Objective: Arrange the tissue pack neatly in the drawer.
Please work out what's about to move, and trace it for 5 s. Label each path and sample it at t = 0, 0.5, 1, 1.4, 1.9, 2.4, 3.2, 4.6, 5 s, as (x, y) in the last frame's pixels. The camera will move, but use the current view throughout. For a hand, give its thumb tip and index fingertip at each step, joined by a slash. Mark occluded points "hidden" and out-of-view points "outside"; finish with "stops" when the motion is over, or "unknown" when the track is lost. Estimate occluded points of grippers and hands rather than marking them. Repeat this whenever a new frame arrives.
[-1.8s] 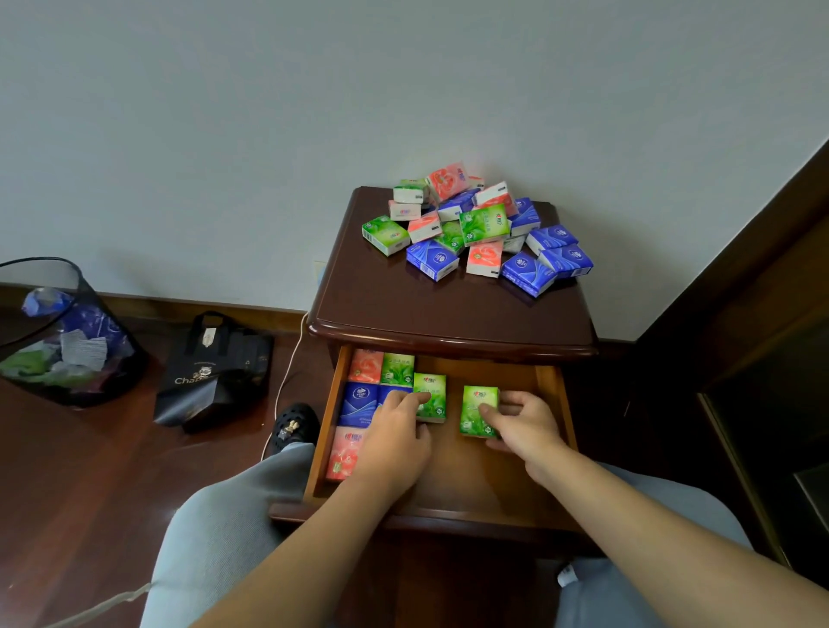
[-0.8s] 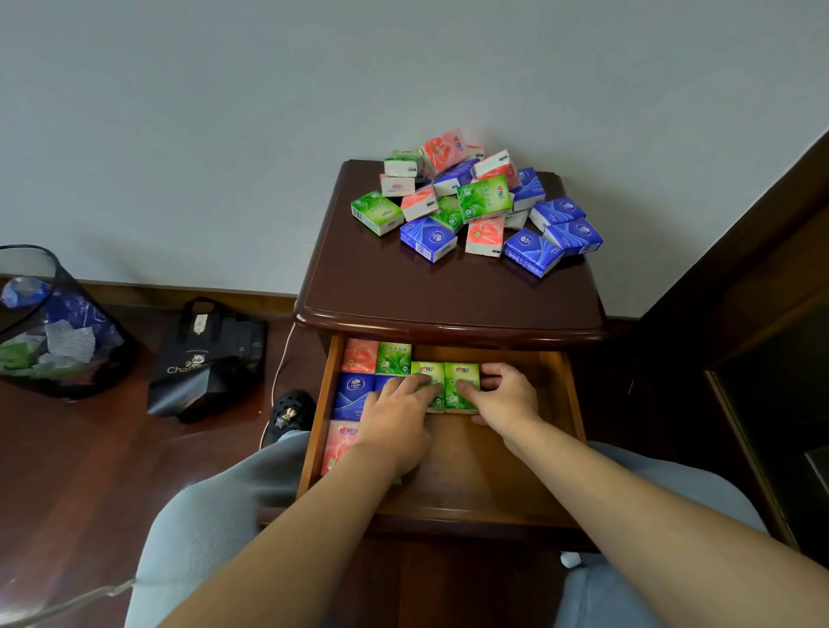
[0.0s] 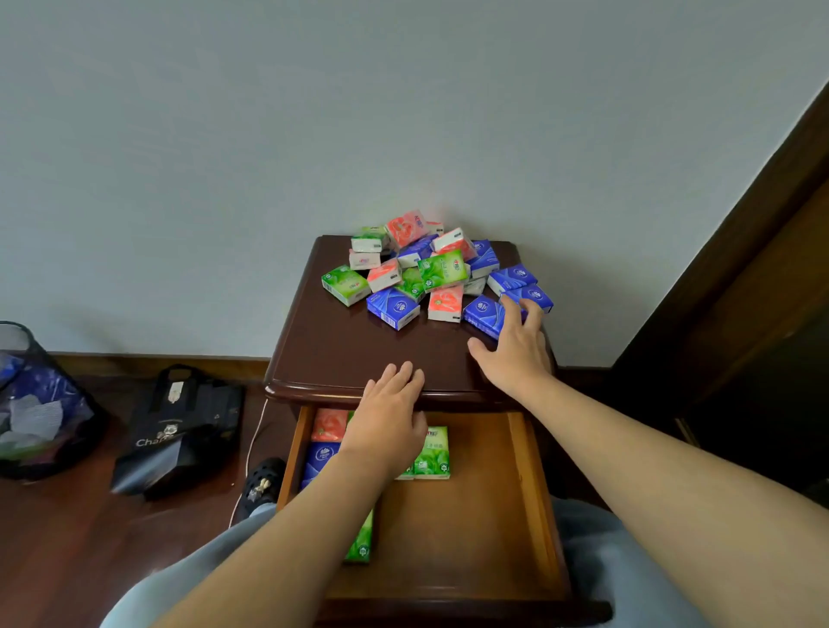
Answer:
green tissue pack: (407, 466) (407, 466) (407, 466) (407, 466) (407, 466) (407, 466) (407, 466) (407, 466) (392, 441)
blue tissue pack: (532, 298) (522, 304) (557, 328) (567, 384) (445, 503) (397, 510) (384, 517) (375, 530) (374, 506)
blue tissue pack: (486, 316) (486, 316) (486, 343) (477, 390) (346, 495) (338, 500) (345, 506) (433, 505) (433, 487)
left hand: (420, 404)/(421, 361) (477, 360)/(474, 318) (510, 376)/(499, 345) (485, 414)/(481, 355) (370, 529)/(338, 466) (373, 527)/(329, 463) (345, 496)/(331, 455) (377, 517)/(378, 487) (381, 520)/(371, 470)
right hand: (472, 340)/(508, 301) (529, 310)/(530, 301) (554, 332)/(565, 327) (564, 374)/(559, 374) (442, 504)/(442, 492) (397, 505)/(415, 501) (415, 486)/(412, 477) (396, 551)/(451, 498) (398, 525)/(447, 474)

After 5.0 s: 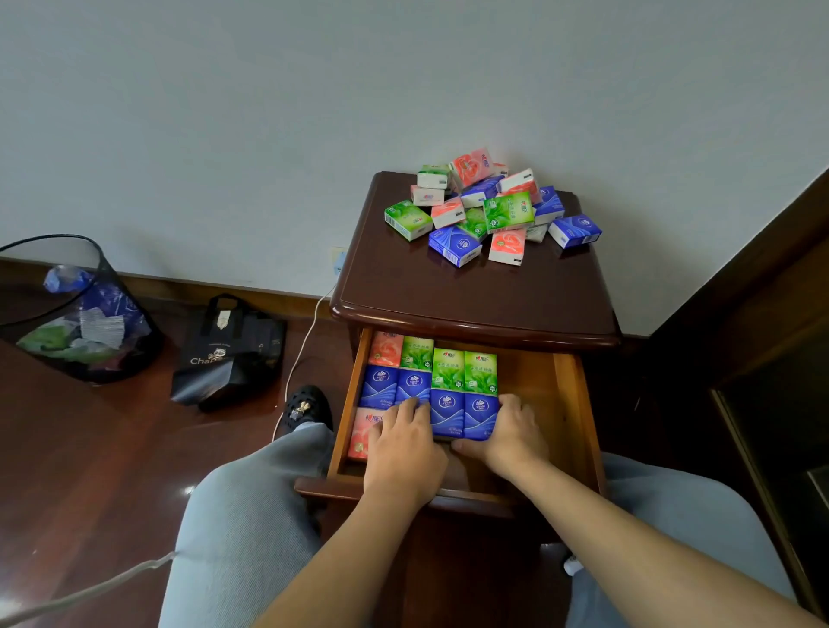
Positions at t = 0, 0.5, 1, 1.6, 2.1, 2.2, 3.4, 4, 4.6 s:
green tissue pack: (448, 369) (448, 356) (447, 354) (447, 352) (448, 352) (448, 352) hidden hidden hidden
green tissue pack: (481, 372) (479, 359) (480, 355) (479, 353) (479, 356) (479, 356) hidden hidden hidden
blue tissue pack: (447, 412) (446, 390) (447, 392) (449, 364) stops
blue tissue pack: (481, 416) (480, 394) (476, 395) (472, 394) (481, 389) (480, 388) (480, 362) stops
left hand: (435, 436)/(425, 393) (435, 439)/(427, 397) (434, 438)/(426, 399) (432, 438)/(426, 399) (434, 440)/(426, 398) (435, 439)/(427, 397) (433, 378)/(434, 346) (467, 275)/(431, 236) (470, 263)/(436, 230)
right hand: (448, 444)/(494, 407) (447, 421)/(497, 385) (431, 419)/(442, 353) (436, 420)/(455, 347) (458, 414)/(499, 380) (454, 411)/(496, 379) (508, 335)/(502, 360) (496, 234)/(540, 218) (508, 211)/(524, 226)

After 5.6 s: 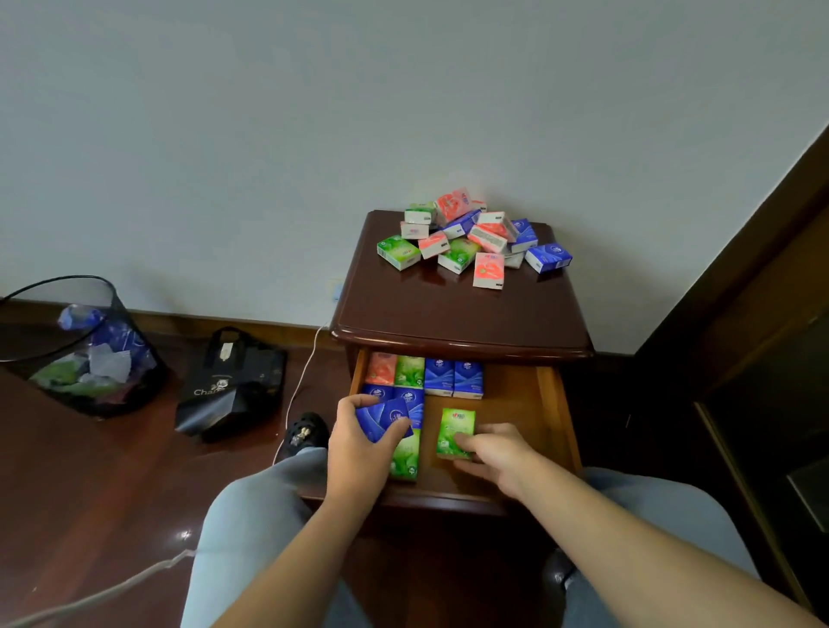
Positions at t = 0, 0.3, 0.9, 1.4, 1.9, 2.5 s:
green tissue pack: (455, 433) (448, 423) (438, 411) stops
blue tissue pack: (383, 418) (381, 421) (385, 419) (437, 410) (480, 427) (469, 413)
left hand: (406, 422)/(375, 404) (389, 419)/(373, 401) (391, 419)/(375, 397) (425, 402)/(414, 386) (439, 436)/(445, 405) (446, 442)/(450, 404)
right hand: (451, 443)/(460, 434) (452, 432)/(466, 424) (447, 419)/(453, 411) (453, 384)/(442, 398) (477, 424)/(498, 412) (464, 419)/(479, 400)

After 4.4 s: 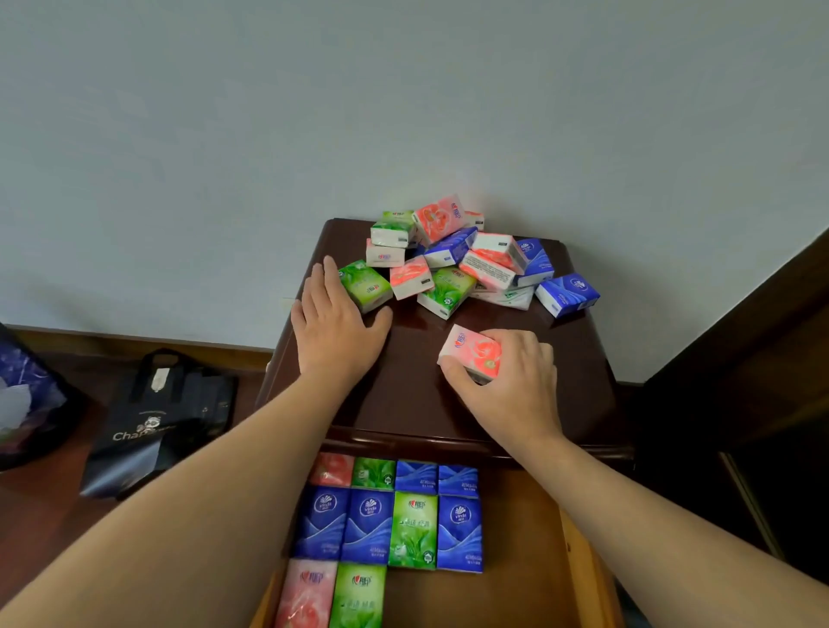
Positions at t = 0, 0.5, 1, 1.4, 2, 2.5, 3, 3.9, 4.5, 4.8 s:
pink tissue pack: (471, 352) (470, 351) (484, 449) (431, 612) (412, 597) stops
green tissue pack: (364, 285) (365, 333) (354, 503) (327, 618) (327, 607) (331, 604) (405, 576) (458, 599) stops
left hand: (387, 305)/(324, 258) (383, 349)/(339, 300) (385, 519)/(338, 449) (385, 627)/(317, 546) (344, 587)/(314, 547) (330, 584)/(316, 541) (380, 576)/(373, 556) outside/(411, 569) (419, 615)/(417, 546) (455, 455)/(459, 426)
right hand: (448, 359)/(485, 338) (444, 362)/(476, 335) (478, 461)/(502, 433) (424, 614)/(445, 593) (407, 600)/(423, 593) (407, 587)/(424, 598) (412, 586)/(417, 562) (457, 610)/(490, 570) (461, 561)/(486, 546) (544, 420)/(548, 409)

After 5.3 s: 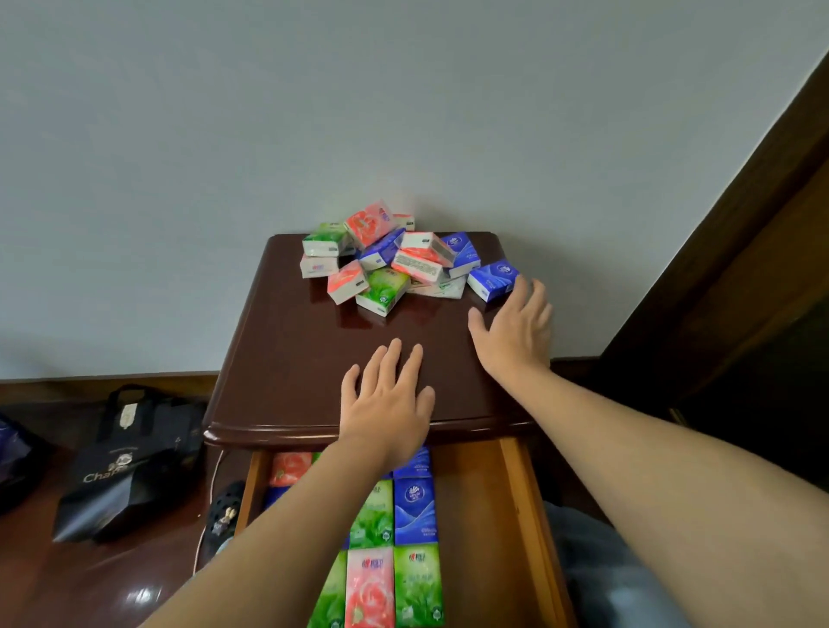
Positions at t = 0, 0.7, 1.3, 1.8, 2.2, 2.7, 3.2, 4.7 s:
blue tissue pack: (494, 280) (451, 336) (444, 339) (445, 337) (454, 371) (469, 504) (453, 480) (455, 500)
pink tissue pack: (347, 281) (347, 281) (343, 281) (329, 322) (341, 420) (382, 544) (372, 547) (494, 547)
left hand: (426, 380)/(415, 339) (360, 355)/(340, 321) (343, 299)/(333, 277) (338, 335)/(318, 321) (351, 428)/(334, 428) (397, 561)/(370, 544) (377, 554)/(350, 519) (514, 587)/(493, 526)
right hand: (476, 309)/(525, 279) (440, 353)/(475, 311) (431, 354)/(462, 312) (431, 356)/(465, 311) (445, 409)/(450, 345) (471, 496)/(480, 468) (464, 470)/(474, 459) (502, 553)/(496, 490)

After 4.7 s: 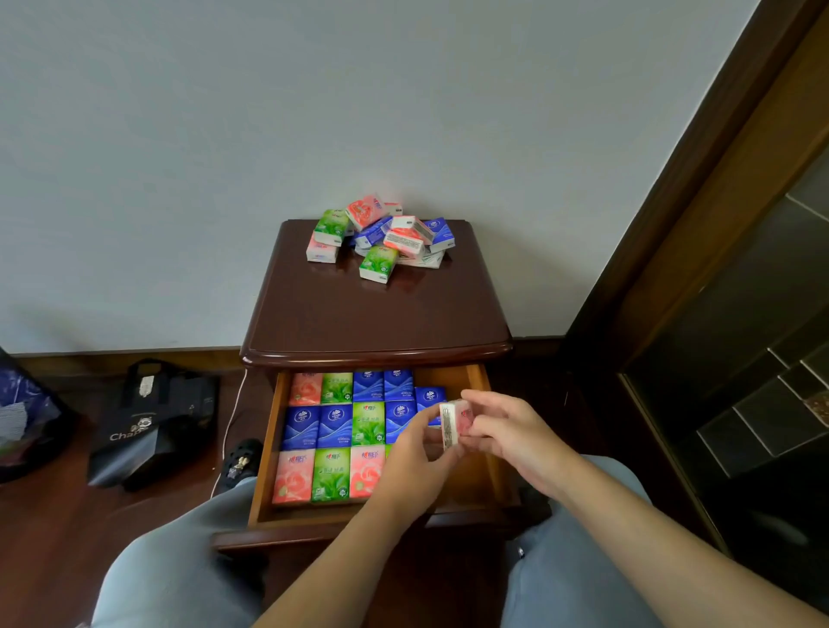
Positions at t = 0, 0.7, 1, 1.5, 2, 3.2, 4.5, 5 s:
pink tissue pack: (456, 422) (466, 411) (461, 403) stops
pink tissue pack: (403, 241) (403, 241) (403, 241) (403, 241) (403, 241) (404, 300) (379, 450) (380, 453)
pink tissue pack: (409, 227) (409, 227) (409, 227) (409, 227) (409, 227) (423, 285) (476, 453) (456, 438)
left hand: (469, 444)/(456, 408) (433, 418)/(433, 394) (434, 418)/(443, 392) (434, 413)/(443, 393) (417, 344)/(413, 344) (428, 332)/(385, 281) (398, 449)/(368, 421) (396, 449)/(364, 423)
right hand: (462, 427)/(460, 393) (457, 436)/(465, 390) (454, 420)/(460, 379) (452, 422)/(458, 382) (451, 336)/(460, 341) (401, 314)/(419, 287) (471, 406)/(466, 412) (450, 419)/(467, 421)

